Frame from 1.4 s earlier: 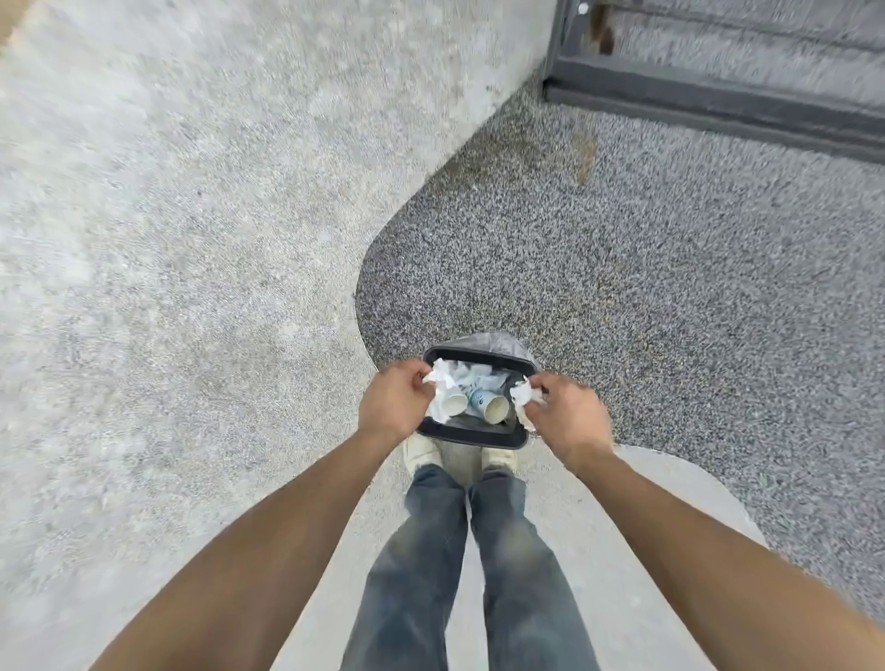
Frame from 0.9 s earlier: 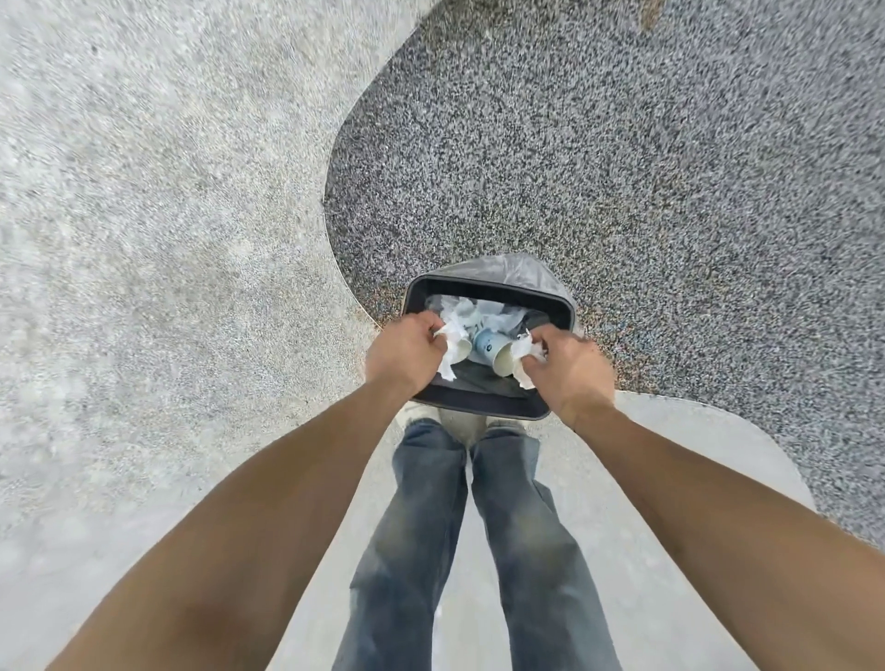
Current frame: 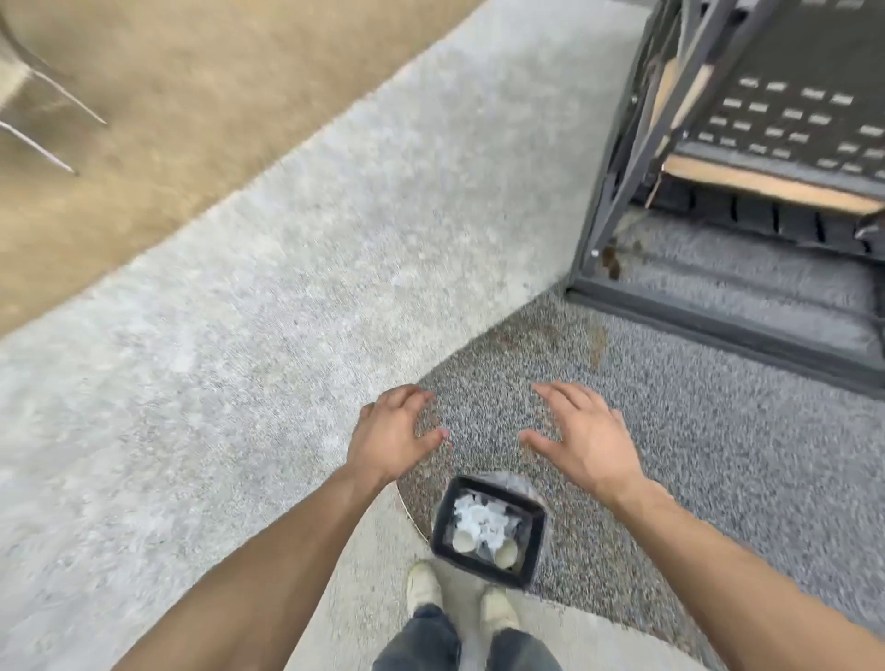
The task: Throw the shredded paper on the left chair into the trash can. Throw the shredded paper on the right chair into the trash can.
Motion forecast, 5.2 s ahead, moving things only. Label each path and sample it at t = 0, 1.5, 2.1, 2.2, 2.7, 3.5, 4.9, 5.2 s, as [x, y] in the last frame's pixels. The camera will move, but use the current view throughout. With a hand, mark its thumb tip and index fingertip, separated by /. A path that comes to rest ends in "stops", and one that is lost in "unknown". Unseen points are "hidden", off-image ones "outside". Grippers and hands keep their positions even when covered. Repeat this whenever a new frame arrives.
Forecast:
right hand: [520, 430]/[538, 378] outside unknown

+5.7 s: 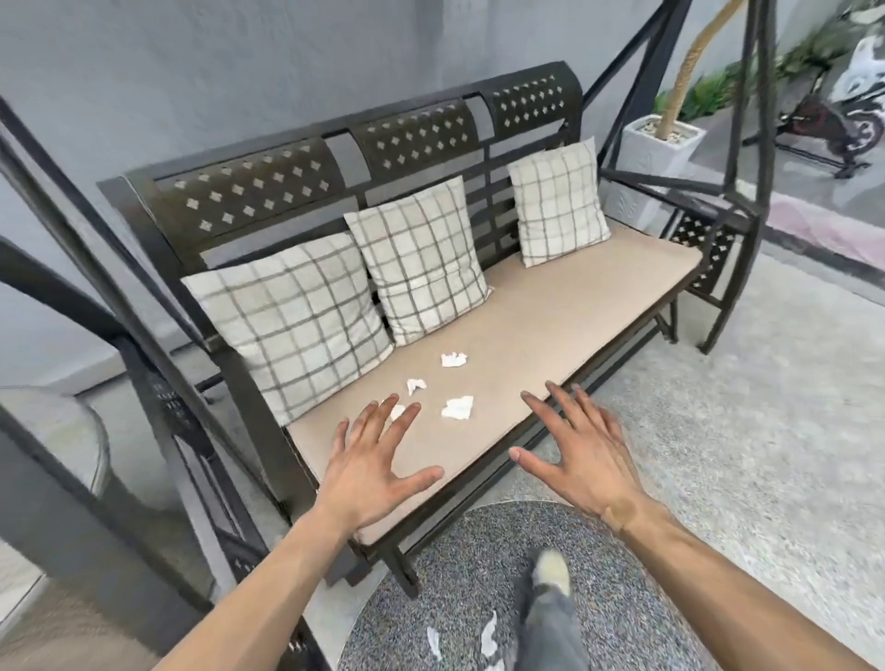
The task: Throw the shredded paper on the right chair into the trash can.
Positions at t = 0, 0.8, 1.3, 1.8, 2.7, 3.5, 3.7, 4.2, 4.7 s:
white paper scrap: [397, 411] [397, 411] [397, 411] [397, 411] [409, 385] hidden hidden hidden hidden
white paper scrap: [415, 385] [415, 385] [415, 385] [415, 385] [415, 385] [421, 386] [411, 375] [357, 335] [330, 414]
white paper scrap: [454, 360] [454, 360] [454, 360] [454, 360] [454, 360] [452, 369] [440, 349] [384, 294] [360, 331]
white paper scrap: [458, 408] [458, 408] [458, 408] [458, 408] [455, 378] hidden hidden hidden hidden
left hand: [437, 462]/[413, 398] [452, 360]/[409, 348] [422, 375]/[390, 366] [409, 411]/[390, 397] [402, 388]/[404, 389] [413, 387]/[418, 387] [406, 375]/[407, 369] [358, 339]/[357, 332] [332, 428]/[332, 416]
right hand: [514, 443]/[527, 385] [511, 337]/[498, 311] [472, 370]/[456, 344] [462, 404]/[446, 387] [460, 375]/[455, 375] [455, 365]/[450, 366] [445, 346]/[435, 346] [385, 293]/[380, 297] [360, 324]/[354, 331]

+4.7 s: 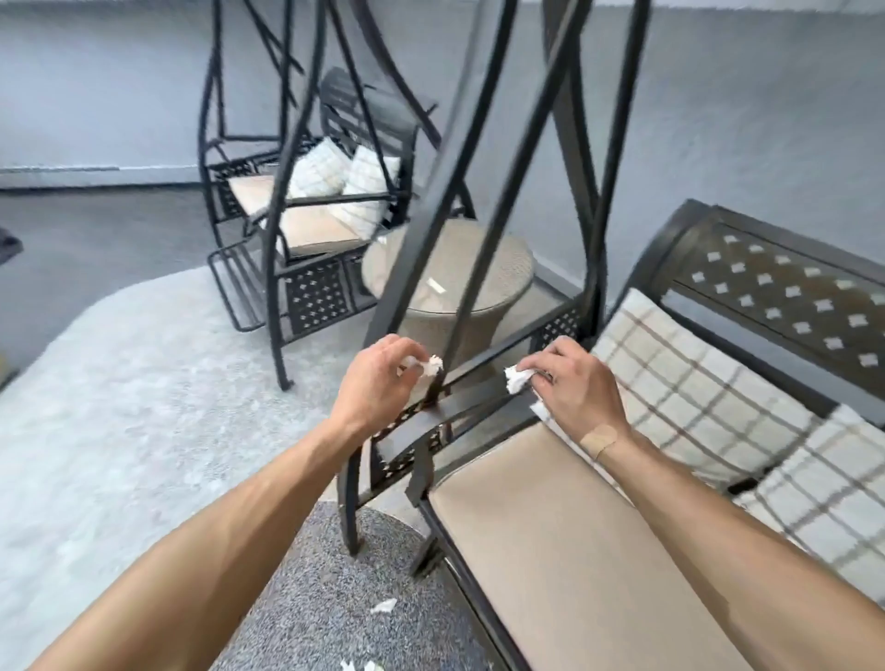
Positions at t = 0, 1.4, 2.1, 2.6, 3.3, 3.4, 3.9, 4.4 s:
white paper scrap: [430, 365] outside outside outside outside outside outside outside
white paper scrap: [519, 378] outside outside outside outside outside outside outside
left hand: [416, 366]/[425, 364] outside outside outside outside outside outside outside
right hand: [531, 379]/[517, 373] outside outside outside outside outside outside outside

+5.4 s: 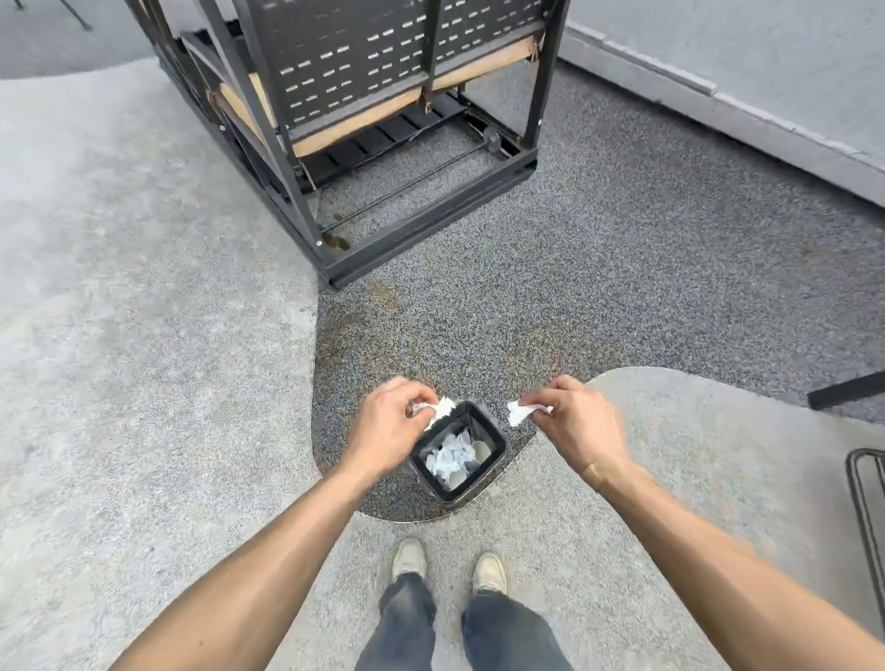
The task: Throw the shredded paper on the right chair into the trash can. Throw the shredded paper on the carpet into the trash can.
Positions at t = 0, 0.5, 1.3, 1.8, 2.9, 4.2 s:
white paper scrap: [441, 410] [433, 430] [445, 461] hidden hidden hidden
white paper scrap: [520, 412] [491, 422] [464, 450] hidden hidden hidden
left hand: [437, 412]/[441, 403] [430, 430]/[434, 423] [440, 459]/[442, 453] [447, 431]/[445, 418] [624, 335]/[644, 253] unknown
right hand: [527, 412]/[519, 401] [499, 422]/[491, 414] [471, 452]/[469, 442] [483, 430]/[486, 412] [692, 368]/[747, 312] unknown

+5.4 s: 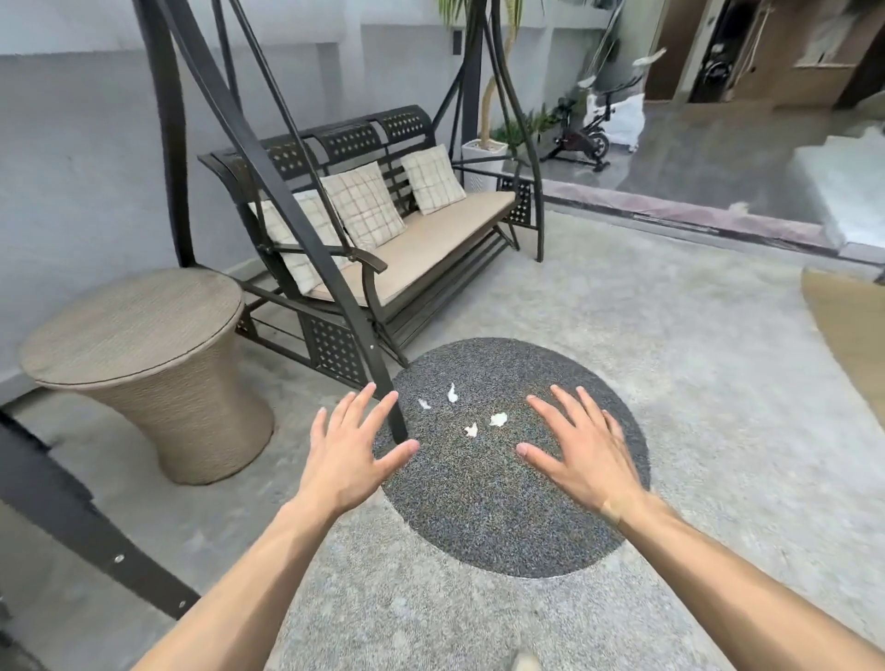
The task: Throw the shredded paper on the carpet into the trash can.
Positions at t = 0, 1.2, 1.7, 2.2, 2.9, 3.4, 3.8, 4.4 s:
left hand: [414, 441]/[393, 389] [490, 285]/[471, 271] [471, 253]/[456, 246] [469, 293]/[451, 284] [467, 411]/[460, 395] [475, 435]/[479, 425] [461, 426]/[466, 422] [427, 409]/[428, 406]
right hand: [521, 444]/[533, 391] [539, 280]/[541, 259] [502, 251]/[503, 239] [500, 287]/[498, 281] [495, 403]/[490, 394] [495, 421]/[490, 417] [487, 410]/[482, 411] [458, 397]/[454, 397]

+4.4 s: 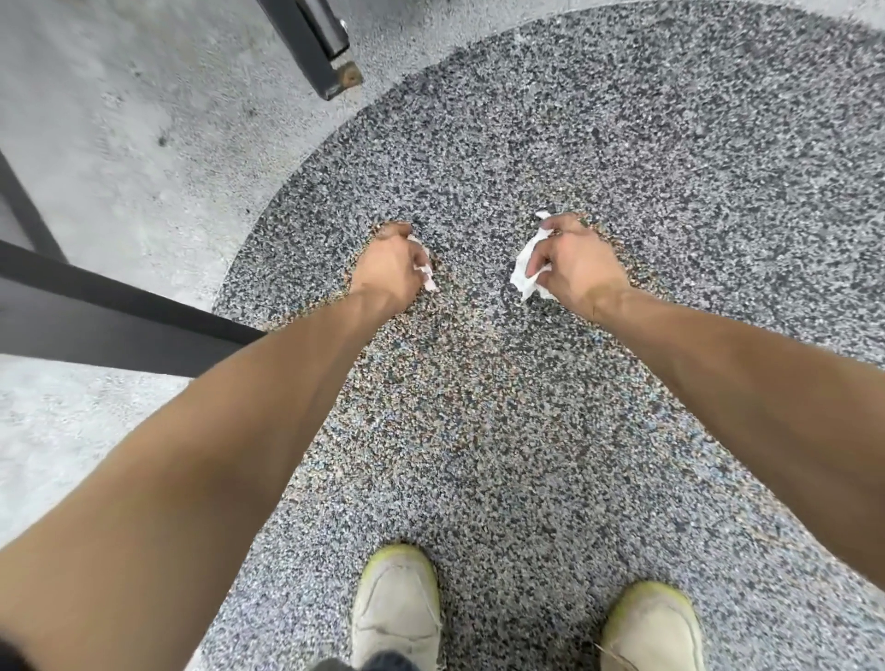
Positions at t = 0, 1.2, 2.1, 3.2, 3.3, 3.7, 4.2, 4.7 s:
small white paper scrap: [425, 270] [449, 199] hidden hidden hidden hidden hidden hidden
long white paper scrap: [527, 266] [690, 169] hidden hidden hidden hidden hidden hidden
left hand: [419, 279]/[429, 269] [445, 189]/[460, 178] unknown
right hand: [548, 281]/[531, 277] [739, 182]/[662, 153] unknown

